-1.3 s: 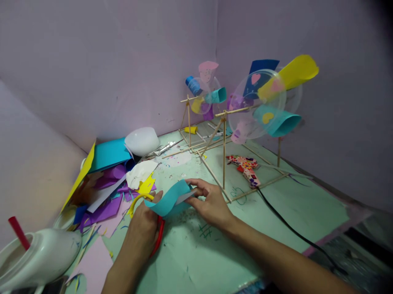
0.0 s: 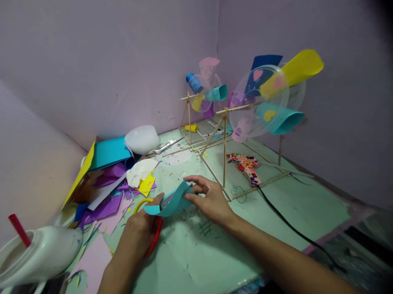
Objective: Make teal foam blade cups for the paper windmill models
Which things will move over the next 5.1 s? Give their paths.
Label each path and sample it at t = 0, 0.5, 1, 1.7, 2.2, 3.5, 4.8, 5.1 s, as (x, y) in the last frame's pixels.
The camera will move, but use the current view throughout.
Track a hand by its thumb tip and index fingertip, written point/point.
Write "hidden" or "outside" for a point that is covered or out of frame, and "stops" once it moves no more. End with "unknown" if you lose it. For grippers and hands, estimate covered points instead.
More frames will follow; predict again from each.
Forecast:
red and yellow handled scissors: (157, 212) (121, 208) stops
teal foam tube cup: (173, 203) (170, 199) (171, 192) (161, 202) (164, 196) (182, 217) (181, 227) (182, 214)
left hand: (157, 215)/(162, 196) (127, 206)/(115, 197) (146, 206)/(145, 205) (152, 215)/(149, 215) (147, 206)/(140, 210) (171, 211)/(174, 217) (175, 218)/(179, 209) (177, 221)/(178, 229)
right hand: (185, 196)/(182, 181) (186, 196)/(183, 176) (186, 197)/(191, 179) (182, 204)/(185, 181) (180, 201)/(182, 178) (177, 250)/(166, 200) (181, 232)/(165, 216) (176, 229)/(172, 216)

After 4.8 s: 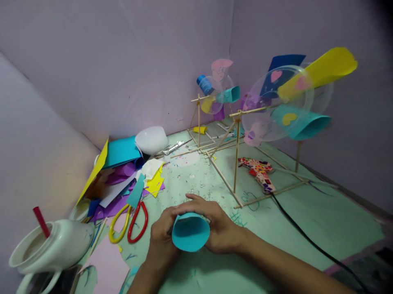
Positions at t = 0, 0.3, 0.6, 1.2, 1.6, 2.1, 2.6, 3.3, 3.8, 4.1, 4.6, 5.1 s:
teal foam tube cup: (190, 231) (191, 217) (195, 213) (190, 216) (185, 229) (186, 234) (194, 223) (190, 219) (177, 209) (180, 206) (178, 216) (194, 234)
left hand: (184, 221)/(188, 212) (185, 225)/(187, 233) (199, 235)/(198, 230) (185, 218)/(181, 219) (173, 218)/(174, 223) (174, 219)/(176, 228) (162, 208)/(155, 223) (188, 220)/(184, 217) (182, 211)/(180, 220) unknown
right hand: (191, 236)/(175, 218) (186, 233)/(181, 219) (191, 206)/(189, 196) (185, 220)/(185, 208) (182, 219)/(182, 215) (185, 213)/(185, 215) (192, 194)/(198, 199) (192, 194)/(194, 198) (181, 228)/(189, 226) (183, 223)/(190, 222) (185, 245)/(175, 220) (183, 221)/(190, 227)

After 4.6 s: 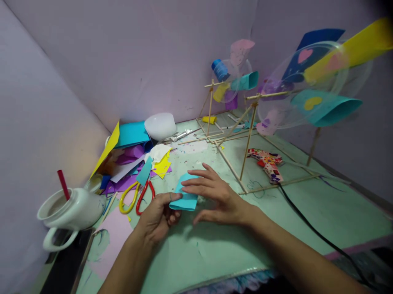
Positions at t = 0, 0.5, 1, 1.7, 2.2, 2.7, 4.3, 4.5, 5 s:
red and yellow handled scissors: (142, 183) (142, 183) (142, 183) (140, 183) (140, 185) (123, 181) hidden (151, 185) (158, 190)
teal foam tube cup: (185, 193) (200, 208) (202, 213) (205, 206) (207, 199) (207, 198) (213, 195) (200, 208) (195, 196)
teal foam offcut strip: (145, 171) (145, 171) (145, 171) (145, 171) (142, 171) hidden hidden (165, 178) (177, 195)
left hand: (183, 194)/(178, 202) (188, 198)/(183, 208) (184, 196)/(184, 203) (145, 201)/(147, 198) (142, 195)/(139, 195) (126, 189)/(125, 180) unknown
right hand: (191, 216)/(183, 194) (191, 196)/(196, 203) (193, 191)/(203, 201) (193, 194)/(197, 195) (196, 184)/(197, 184) (197, 183)/(198, 182) (204, 185)/(199, 182) (186, 190)/(182, 186) (177, 186)/(179, 183)

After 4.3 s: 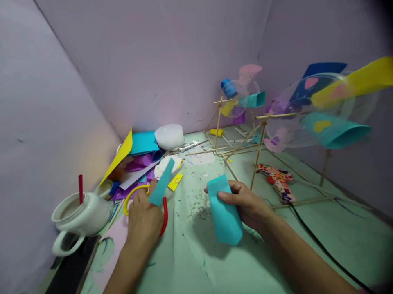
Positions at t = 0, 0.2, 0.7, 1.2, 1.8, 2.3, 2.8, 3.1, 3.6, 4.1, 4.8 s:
red and yellow handled scissors: hidden (160, 195) (164, 201) (171, 205) (156, 191) (184, 204) (183, 203) (182, 205) (184, 206) stops
teal foam tube cup: (224, 211) (211, 223) (206, 210) (152, 191) (219, 213) (225, 204) (226, 200) (222, 205) (220, 207) (220, 210) (220, 211)
teal foam offcut strip: hidden (172, 189) (178, 210) (137, 200) (144, 200) (152, 199) stops
right hand: (215, 199)/(209, 195) (198, 203)/(193, 198) (188, 198)/(189, 195) (139, 180)/(137, 176) (207, 202)/(206, 198) (214, 191)/(213, 193) (215, 188)/(217, 192) (209, 197)/(214, 200) (207, 201)/(210, 204) (206, 201)/(205, 203) (207, 200)/(203, 200)

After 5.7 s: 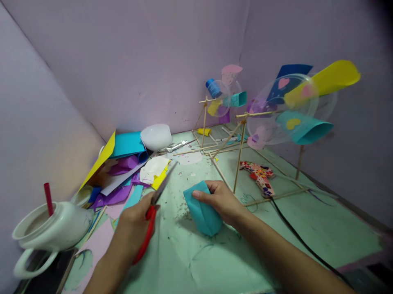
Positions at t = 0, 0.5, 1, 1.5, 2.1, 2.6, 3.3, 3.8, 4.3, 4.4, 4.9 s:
red and yellow handled scissors: (153, 203) (139, 198) (152, 212) (154, 221) (158, 217) (165, 209) (166, 212) (165, 212) (165, 213) (166, 212) (135, 197)
teal foam tube cup: (203, 209) (201, 210) (194, 221) (190, 226) (192, 225) (201, 210) (200, 212) (199, 213) (200, 214) (200, 214) (198, 211)
left hand: (154, 206)/(160, 199) (148, 196)/(143, 192) (171, 214)/(165, 206) (173, 217)/(168, 214) (170, 215)/(168, 207) (158, 217)/(169, 195) (157, 218)/(170, 201) (155, 217)/(168, 204) (155, 221)/(170, 206) (156, 222)/(170, 205) (135, 203)/(134, 200)
right hand: (191, 195)/(196, 198) (191, 195)/(193, 198) (184, 212)/(182, 210) (184, 206)/(187, 215) (181, 214)/(187, 218) (189, 200)/(188, 201) (188, 206)/(183, 205) (187, 206)/(180, 203) (188, 207)/(183, 206) (188, 206)/(186, 207) (187, 199)/(190, 199)

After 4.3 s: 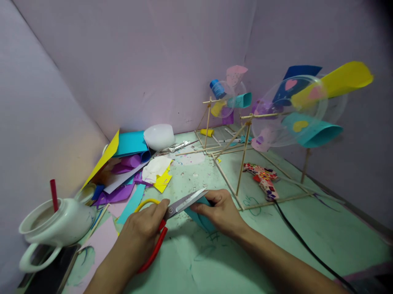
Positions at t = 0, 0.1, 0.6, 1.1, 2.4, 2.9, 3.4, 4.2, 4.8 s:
red and yellow handled scissors: (167, 212) (168, 212) (137, 196) stops
teal foam tube cup: (202, 215) (202, 215) (200, 212) (192, 225) (185, 234) (185, 224) (186, 216) (183, 218) (182, 197)
left hand: (157, 220)/(172, 206) (158, 221)/(172, 205) (137, 201)/(136, 199) (172, 214)/(174, 205) (164, 236)/(170, 243) (173, 233)/(177, 238) (170, 217)/(167, 226) (168, 215)/(168, 231) (169, 209)/(160, 188)
right hand: (191, 208)/(186, 207) (191, 207)/(189, 207) (190, 200)/(193, 200) (186, 204)/(189, 215) (181, 259)/(174, 236) (178, 246)/(177, 219) (183, 228)/(186, 216) (180, 232)/(182, 215) (193, 197)/(191, 177)

